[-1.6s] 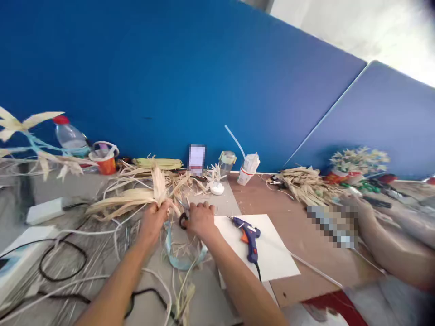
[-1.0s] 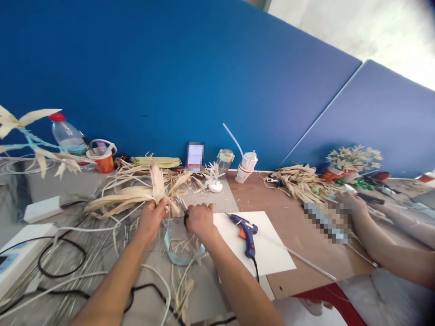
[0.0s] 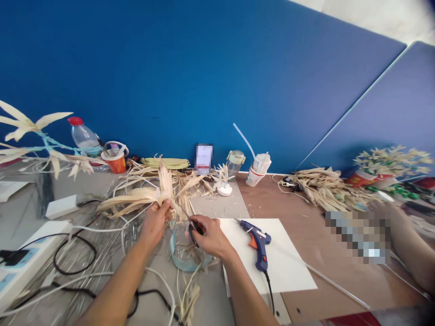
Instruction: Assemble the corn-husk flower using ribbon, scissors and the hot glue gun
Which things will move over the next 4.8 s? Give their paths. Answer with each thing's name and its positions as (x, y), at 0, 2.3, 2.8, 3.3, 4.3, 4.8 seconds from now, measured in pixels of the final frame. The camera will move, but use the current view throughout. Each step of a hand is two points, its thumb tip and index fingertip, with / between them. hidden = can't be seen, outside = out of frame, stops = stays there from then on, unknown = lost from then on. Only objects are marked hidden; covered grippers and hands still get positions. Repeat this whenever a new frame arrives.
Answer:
black-handled scissors: (191, 225) (189, 232) stops
right hand: (191, 232)/(186, 224) (184, 235)/(181, 231) (183, 236)/(180, 231) (183, 237)/(181, 231) (181, 241)/(180, 237) (177, 240)/(179, 238)

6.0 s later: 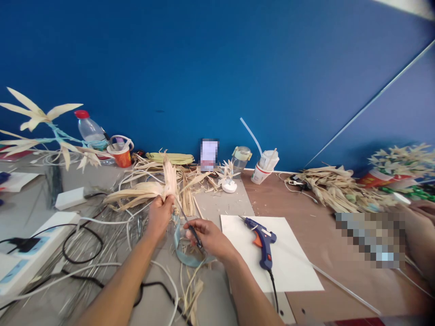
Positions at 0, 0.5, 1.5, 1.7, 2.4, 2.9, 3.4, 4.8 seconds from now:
black-handled scissors: (192, 229) (194, 232) (202, 213) (210, 204) (209, 215) stops
small corn-husk flower: (169, 195) (166, 194) (179, 198) (180, 197) (179, 200) (185, 200) stops
left hand: (173, 196)/(170, 205) (173, 192)/(168, 200) (186, 201)/(186, 198) (185, 200)/(186, 198) (184, 199)/(185, 202) (193, 208)/(188, 210) (190, 204)/(192, 206) (188, 201)/(185, 205)
right hand: (184, 233)/(184, 231) (190, 237)/(187, 231) (206, 214)/(206, 201) (203, 214)/(205, 203) (182, 214)/(185, 216) (196, 208)/(196, 212) (229, 194)/(227, 196) (210, 198)/(211, 205)

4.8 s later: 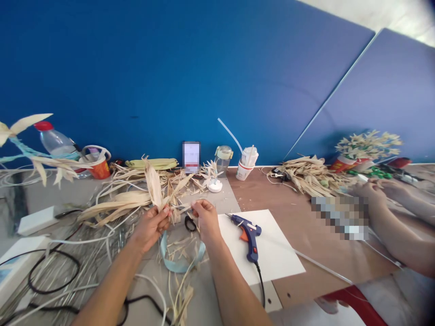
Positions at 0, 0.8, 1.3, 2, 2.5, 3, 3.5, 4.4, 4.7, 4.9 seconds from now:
black-handled scissors: (190, 221) (190, 221) (190, 221) (190, 221) (190, 221) (190, 221) (190, 221) (183, 220) (192, 216) (198, 217)
small corn-husk flower: (167, 206) (167, 207) (169, 207) (169, 208) (168, 207) (168, 207) (160, 205) (159, 205) (154, 204) (153, 203)
left hand: (170, 208)/(168, 212) (171, 209)/(169, 213) (176, 211)/(174, 214) (178, 215)/(177, 217) (176, 210)/(172, 218) (176, 212)/(173, 215) (169, 207)/(164, 214) (166, 206)/(162, 214) (164, 205)/(160, 213) (163, 206)/(158, 213)
right hand: (194, 201)/(195, 208) (176, 212)/(170, 212) (182, 207)/(181, 205) (189, 203)/(189, 208) (180, 209)/(181, 210) (190, 204)/(191, 210) (196, 201)/(195, 201) (192, 221)/(193, 217) (198, 219)/(194, 209) (203, 220)/(198, 211)

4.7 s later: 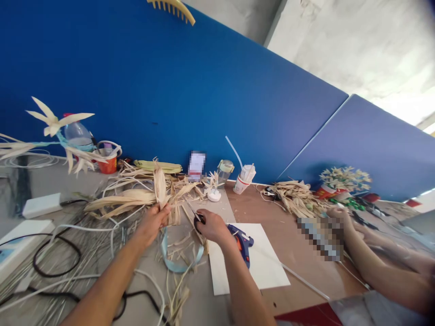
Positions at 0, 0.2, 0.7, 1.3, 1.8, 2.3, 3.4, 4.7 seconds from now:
black-handled scissors: (198, 217) (207, 218) (211, 222) (208, 230) (207, 233) (209, 232) (202, 215) (186, 218)
left hand: (173, 205)/(167, 212) (172, 205)/(166, 212) (170, 207)/(164, 213) (175, 210)/(168, 216) (176, 212)/(170, 217) (175, 214)/(170, 216) (173, 205)/(168, 211) unknown
right hand: (200, 223)/(196, 214) (206, 223)/(200, 215) (208, 229)/(203, 224) (205, 236)/(200, 232) (207, 240)/(199, 235) (208, 239)/(202, 236) (200, 219)/(195, 214) (183, 227)/(182, 216)

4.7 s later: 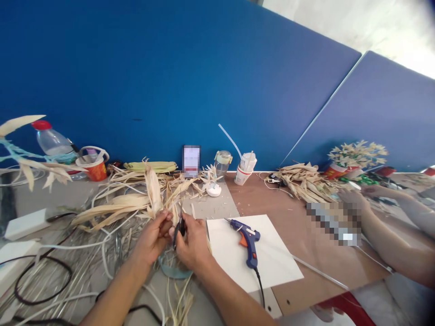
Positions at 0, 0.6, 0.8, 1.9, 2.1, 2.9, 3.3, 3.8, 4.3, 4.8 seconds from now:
black-handled scissors: (181, 222) (181, 220) (182, 220) (183, 220) (183, 220) (187, 216) (180, 231) (177, 224) (186, 232) (186, 232)
small corn-husk flower: hidden (171, 210) (171, 210) (172, 209) (172, 209) (159, 208) (159, 208) (160, 209) stops
right hand: (179, 231)/(177, 220) (177, 229)/(177, 219) (178, 228)/(177, 218) (179, 228)/(180, 215) (181, 228)/(180, 214) (186, 223)/(189, 211) (183, 234)/(186, 223) (178, 232)/(182, 229) (196, 199)/(189, 201) (185, 203)/(184, 204)

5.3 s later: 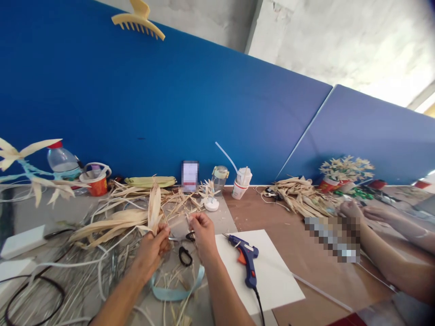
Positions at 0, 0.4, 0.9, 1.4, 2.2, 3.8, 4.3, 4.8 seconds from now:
small corn-husk flower: (164, 224) (166, 224) (168, 218) (172, 218) (178, 223) stops
left hand: (173, 227)/(168, 232) (174, 226)/(169, 232) (168, 226)/(174, 217) (174, 235)/(178, 222) (179, 234)/(177, 228) (182, 236)/(179, 232) stops
right hand: (191, 217)/(191, 219) (180, 226)/(179, 228) (194, 217)/(194, 224) (188, 222)/(188, 226) (186, 224)/(186, 231) (184, 228)/(185, 235) stops

